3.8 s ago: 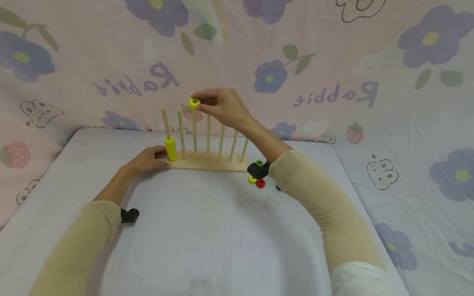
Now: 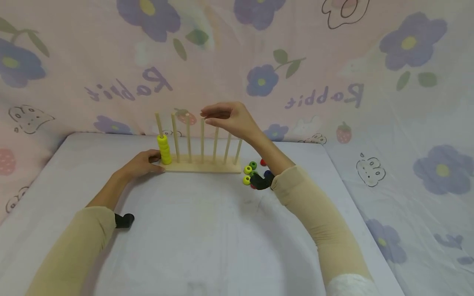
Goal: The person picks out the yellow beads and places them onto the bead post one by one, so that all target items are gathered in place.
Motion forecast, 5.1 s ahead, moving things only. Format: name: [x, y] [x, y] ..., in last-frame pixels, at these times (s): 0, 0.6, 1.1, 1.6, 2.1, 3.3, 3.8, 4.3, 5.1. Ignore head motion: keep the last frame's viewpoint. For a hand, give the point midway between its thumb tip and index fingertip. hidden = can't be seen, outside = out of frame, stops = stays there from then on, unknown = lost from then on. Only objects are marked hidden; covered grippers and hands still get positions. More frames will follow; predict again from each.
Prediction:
yellow bead: [248, 170] [248, 170] [248, 170] [248, 170] [248, 170] [248, 170] [249, 170] [251, 165] [254, 148]
right hand: [205, 116] [227, 130] [241, 146] [249, 158] [252, 164] [249, 169] [249, 169] [251, 164] [254, 147]

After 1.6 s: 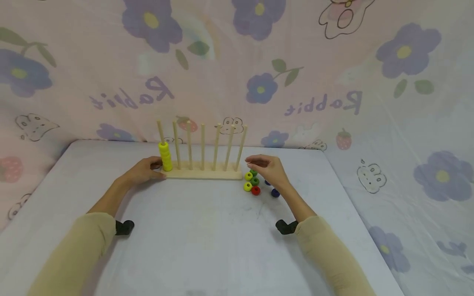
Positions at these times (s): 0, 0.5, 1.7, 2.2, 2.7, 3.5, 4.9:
yellow bead: [249, 176] [249, 176] [248, 176] [249, 175] [251, 170] [253, 154] [253, 120]
right hand: [250, 163] [252, 170] [249, 175] [250, 174] [252, 169] [254, 153] [254, 120]

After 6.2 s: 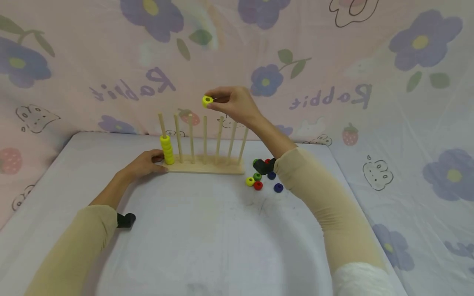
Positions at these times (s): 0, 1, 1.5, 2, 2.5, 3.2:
yellow bead: [207, 101] [176, 103] [163, 106] [159, 108] [160, 114] [163, 134]
right hand: [207, 100] [175, 102] [163, 105] [159, 108] [159, 113] [162, 106]

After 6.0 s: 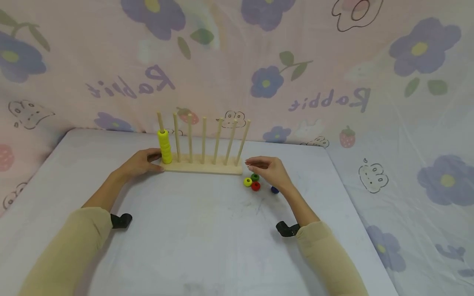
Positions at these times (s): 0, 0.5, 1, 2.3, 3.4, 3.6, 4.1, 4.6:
yellow bead: [247, 182] [247, 182] [247, 182] [249, 183] [259, 155] [260, 150] [260, 130] [258, 117]
right hand: [249, 165] [256, 177] [254, 180] [250, 182] [260, 155] [261, 149] [261, 130] [260, 116]

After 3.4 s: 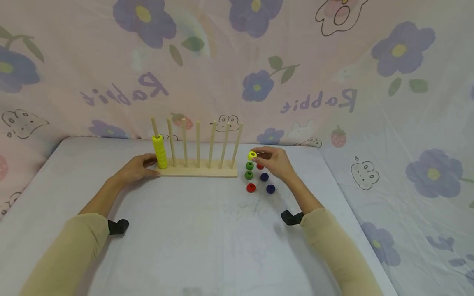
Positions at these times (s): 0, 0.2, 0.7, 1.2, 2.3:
yellow bead: [252, 155] [252, 150] [252, 131] [250, 118] [219, 109]
right hand: [254, 156] [254, 150] [254, 132] [252, 118] [219, 108]

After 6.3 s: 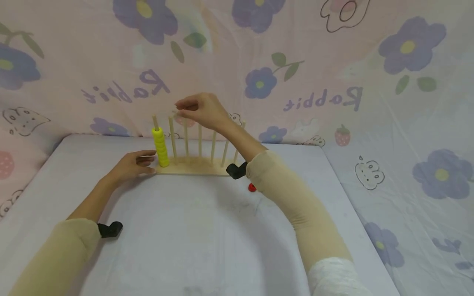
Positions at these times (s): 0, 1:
left hand: [155, 161] [137, 162]
right hand: [178, 109] [240, 124]

